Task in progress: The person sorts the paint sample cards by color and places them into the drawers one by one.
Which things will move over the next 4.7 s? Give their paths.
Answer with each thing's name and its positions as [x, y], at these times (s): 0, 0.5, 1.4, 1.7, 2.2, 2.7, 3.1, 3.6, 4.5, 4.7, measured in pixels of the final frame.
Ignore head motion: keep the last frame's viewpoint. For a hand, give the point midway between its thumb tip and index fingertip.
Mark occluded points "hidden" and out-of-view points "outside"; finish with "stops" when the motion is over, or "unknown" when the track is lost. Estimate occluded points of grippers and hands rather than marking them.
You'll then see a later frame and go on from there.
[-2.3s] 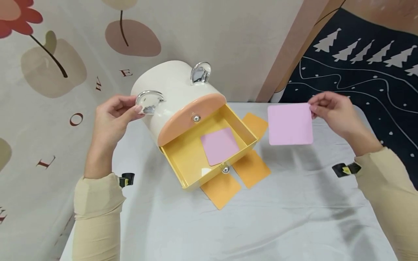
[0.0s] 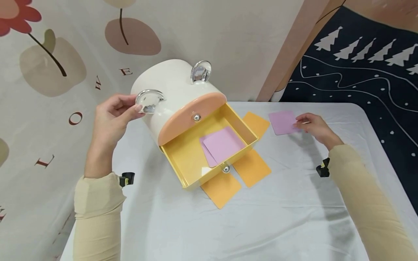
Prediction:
pink paint sample card: [283, 123] [283, 123] [284, 123] [283, 124] [282, 105] [243, 118] [228, 138] [220, 144] stops
right hand: [289, 121] [291, 127] [292, 129] [292, 129] [294, 108] [257, 115] [239, 131] [256, 144] [226, 172] [223, 166]

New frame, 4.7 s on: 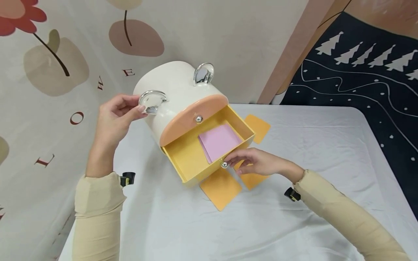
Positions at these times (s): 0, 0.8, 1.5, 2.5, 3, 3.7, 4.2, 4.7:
yellow drawer: [208, 146] [197, 134] stops
green drawer: hidden [197, 146] [197, 146] [209, 153] stops
right hand: [224, 167] [200, 134] [198, 149] [217, 172] [228, 169] [261, 128] [257, 129] [264, 134]

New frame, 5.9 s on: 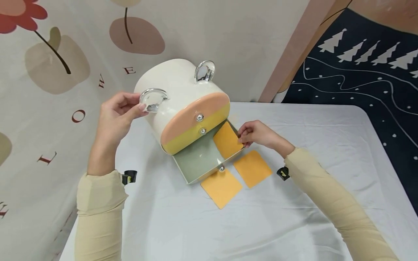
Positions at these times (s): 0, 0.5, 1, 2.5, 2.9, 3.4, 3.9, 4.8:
orange paint sample card: [229, 141] [214, 152] [214, 152] [214, 152] [214, 152] [214, 152] [214, 152] hidden
orange paint sample card: [253, 169] [253, 169] [253, 169] [252, 170] [255, 172] [268, 155] [263, 133] [211, 153]
right hand: [234, 137] [249, 141] [252, 158] [250, 159] [256, 156] [272, 137] [266, 113] [226, 124]

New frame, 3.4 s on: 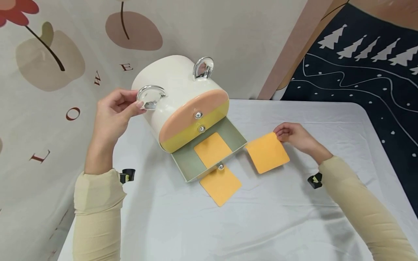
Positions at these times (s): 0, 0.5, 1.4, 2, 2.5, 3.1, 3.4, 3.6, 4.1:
orange paint sample card: [268, 153] [262, 131] [209, 152] stops
right hand: [271, 135] [265, 111] [225, 122] [245, 148] [228, 177] [226, 184] [227, 183] [226, 185] [231, 185]

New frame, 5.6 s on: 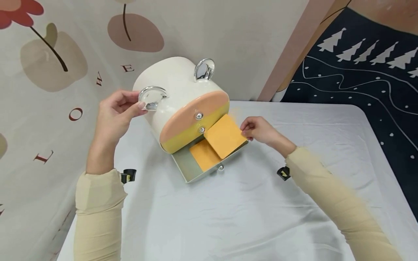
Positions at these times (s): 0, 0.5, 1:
orange paint sample card: [225, 136] [215, 149] [215, 149]
right hand: [236, 132] [234, 146] unknown

